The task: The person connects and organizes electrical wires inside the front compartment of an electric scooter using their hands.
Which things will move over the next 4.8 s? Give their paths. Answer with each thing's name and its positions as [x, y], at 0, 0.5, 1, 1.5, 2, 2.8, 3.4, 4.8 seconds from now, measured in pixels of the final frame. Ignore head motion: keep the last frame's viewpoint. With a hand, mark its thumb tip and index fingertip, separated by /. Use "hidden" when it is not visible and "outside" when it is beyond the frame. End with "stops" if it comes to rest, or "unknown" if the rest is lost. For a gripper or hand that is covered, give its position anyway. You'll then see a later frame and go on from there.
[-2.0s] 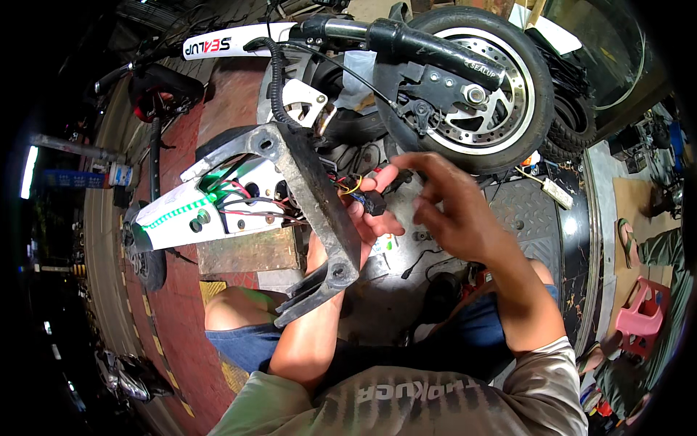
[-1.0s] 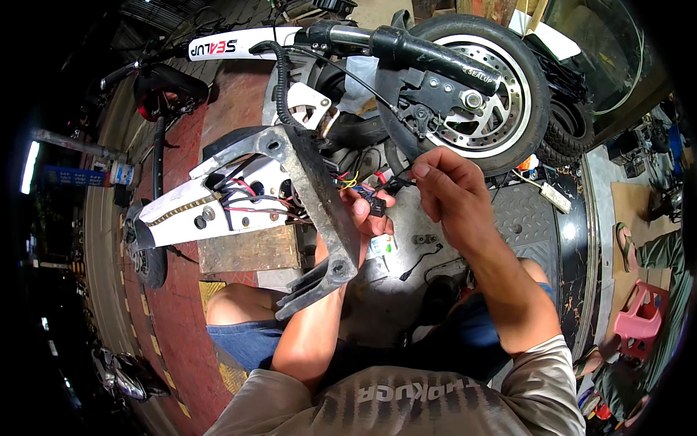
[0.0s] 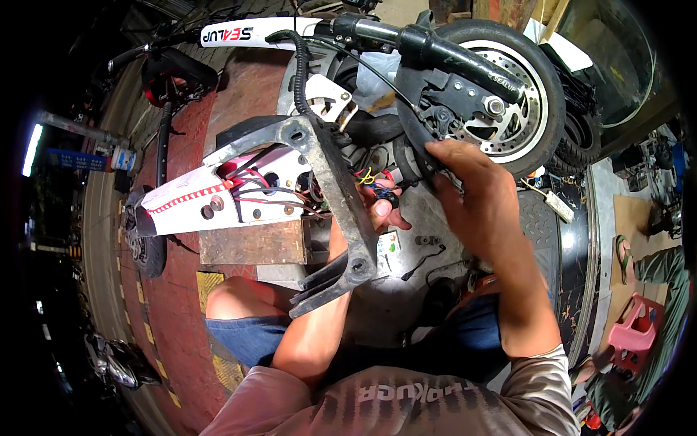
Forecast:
black connector with coloured wires: [388, 197] [375, 191] [366, 198] [380, 200] [387, 194] [389, 194] [395, 198] [399, 200]
strip of black electrical tape: [418, 180] [412, 182] [406, 185] [400, 187] [400, 188] [399, 191] hidden [418, 193]
left hand: [385, 201]/[381, 190] [382, 197]/[376, 187] [382, 196]/[375, 187] [360, 188]/[370, 176] [363, 188]/[373, 186] [377, 190]/[373, 183] [381, 198]/[385, 189] [372, 191]/[378, 181]
right hand: [445, 174]/[438, 149] [394, 190]/[390, 183] [384, 200]/[385, 199] [403, 195]/[396, 180] [398, 184]/[409, 184] [395, 208]/[406, 215] [414, 201]/[419, 199] [433, 193]/[443, 201]

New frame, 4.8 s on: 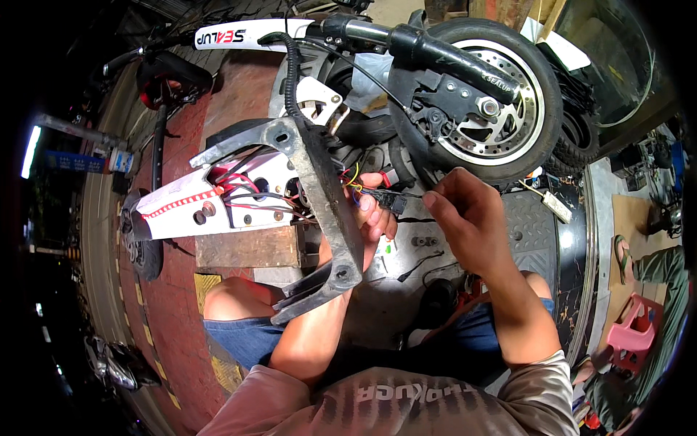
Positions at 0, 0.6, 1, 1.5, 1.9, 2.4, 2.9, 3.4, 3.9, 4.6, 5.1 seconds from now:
black connector with coloured wires: [392, 203] [390, 199] [382, 215] [383, 212] [380, 210] [384, 201] [384, 198] [385, 196] [385, 194] [378, 196] [376, 197]
strip of black electrical tape: [412, 196] [382, 239] [394, 208] [414, 194] [417, 189] [430, 177] [378, 248] [389, 216] [392, 223] [398, 191] [401, 196]
left hand: [365, 194]/[371, 184] [366, 191]/[367, 186] [369, 197]/[376, 203] [369, 191]/[378, 197] [368, 190]/[371, 195] [385, 214]/[389, 191] [365, 196]/[381, 189] [388, 212]/[383, 175] [390, 207]/[384, 178] [376, 195]/[388, 181] [378, 198]/[384, 182]
right hand: [427, 196]/[437, 203] [391, 273]/[403, 272] [399, 222]/[405, 221] [463, 175]/[457, 188] [487, 164]/[471, 175] [480, 152]/[467, 164] [381, 295]/[395, 290] [402, 214]/[415, 214] [398, 236]/[405, 231] [409, 193]/[417, 195] [420, 191]/[409, 199]

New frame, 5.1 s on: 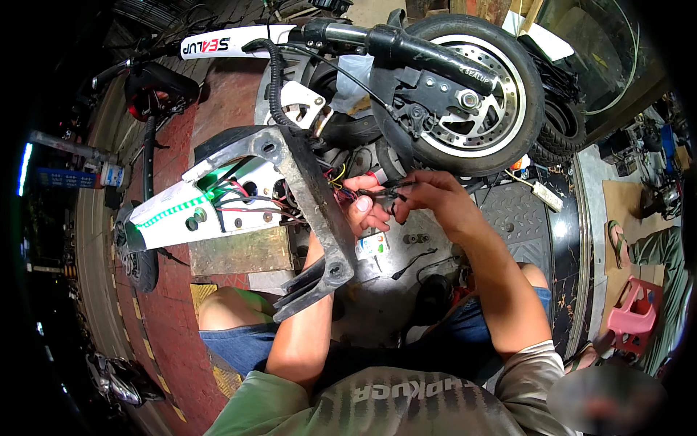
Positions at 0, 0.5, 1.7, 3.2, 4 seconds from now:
strip of black electrical tape: [389, 193] [398, 182] [387, 220] [386, 221] [375, 237]
left hand: [366, 196]/[371, 181] [373, 202]/[372, 181] [377, 217]/[372, 178] [375, 209]/[367, 177] [381, 213]/[370, 171]
right hand: [407, 187]/[397, 196] [439, 170]/[426, 186] [396, 231]/[420, 228] [395, 206]/[397, 225] [376, 205]/[367, 188]

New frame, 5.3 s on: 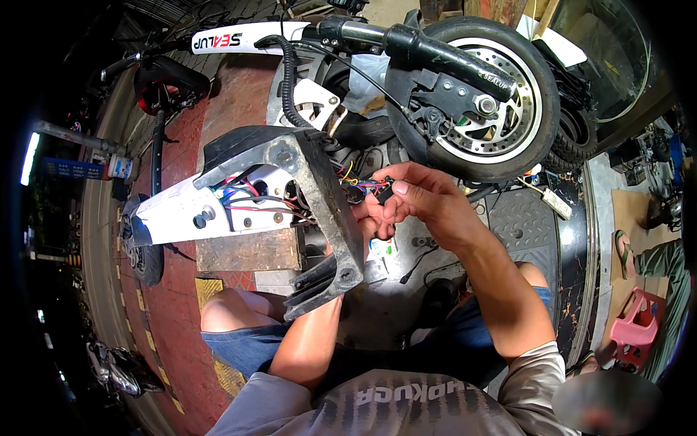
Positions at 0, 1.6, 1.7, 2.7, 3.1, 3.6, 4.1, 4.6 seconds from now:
left hand: [383, 215]/[388, 215] [363, 198]/[359, 194] [362, 198]/[358, 193] [369, 204]/[356, 186] [365, 209]/[359, 194] [361, 205]/[370, 194] [349, 189]/[369, 192] [346, 187]/[365, 188]
right hand: [398, 186]/[378, 181] [397, 191]/[384, 190] [398, 191]/[384, 190] [390, 217]/[383, 189] [382, 222]/[377, 185] [380, 215]/[387, 188] [382, 214]/[387, 185] [382, 220]/[384, 188]

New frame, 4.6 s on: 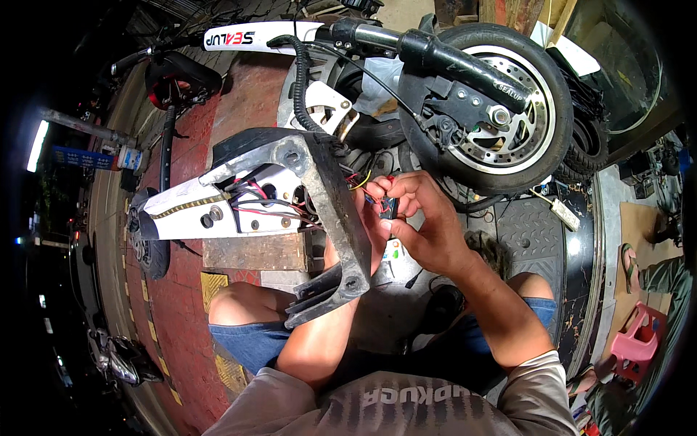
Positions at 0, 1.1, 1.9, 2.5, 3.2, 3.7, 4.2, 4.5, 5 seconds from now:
left hand: [356, 191]/[375, 194] [363, 195]/[379, 188] [379, 206]/[386, 185] [377, 211]/[382, 195] [372, 205]/[382, 193] [377, 204]/[376, 187] [377, 205]/[372, 187] [377, 202]/[374, 187] [376, 199]/[376, 188]
right hand: [390, 226]/[394, 194] [398, 207]/[401, 186] [387, 196]/[391, 197] [390, 192]/[390, 196] [397, 188]/[392, 193] [452, 174]/[447, 211] [448, 186]/[447, 241] [466, 185]/[444, 235] [464, 168]/[453, 208]

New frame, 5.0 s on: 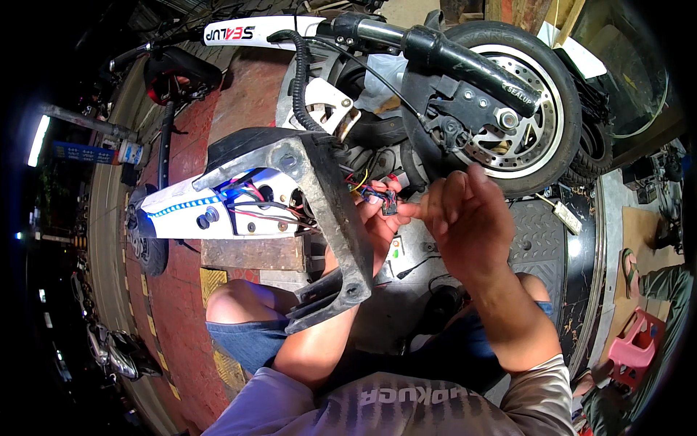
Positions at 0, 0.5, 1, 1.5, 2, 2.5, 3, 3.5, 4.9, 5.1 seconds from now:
left hand: [375, 200]/[375, 190] [378, 203]/[370, 192] [377, 204]/[366, 196] [375, 206]/[388, 189] [379, 199]/[379, 188] [379, 201]/[372, 189] [374, 203]/[376, 192] [368, 197]/[384, 195] stops
right hand: [468, 172]/[455, 213] [394, 227]/[401, 192] [397, 218]/[405, 191] [383, 221]/[395, 191] [386, 215]/[403, 193] [391, 216]/[404, 191] [389, 220]/[409, 192] [385, 217]/[395, 188] [395, 227]/[394, 204] [397, 233]/[392, 205]

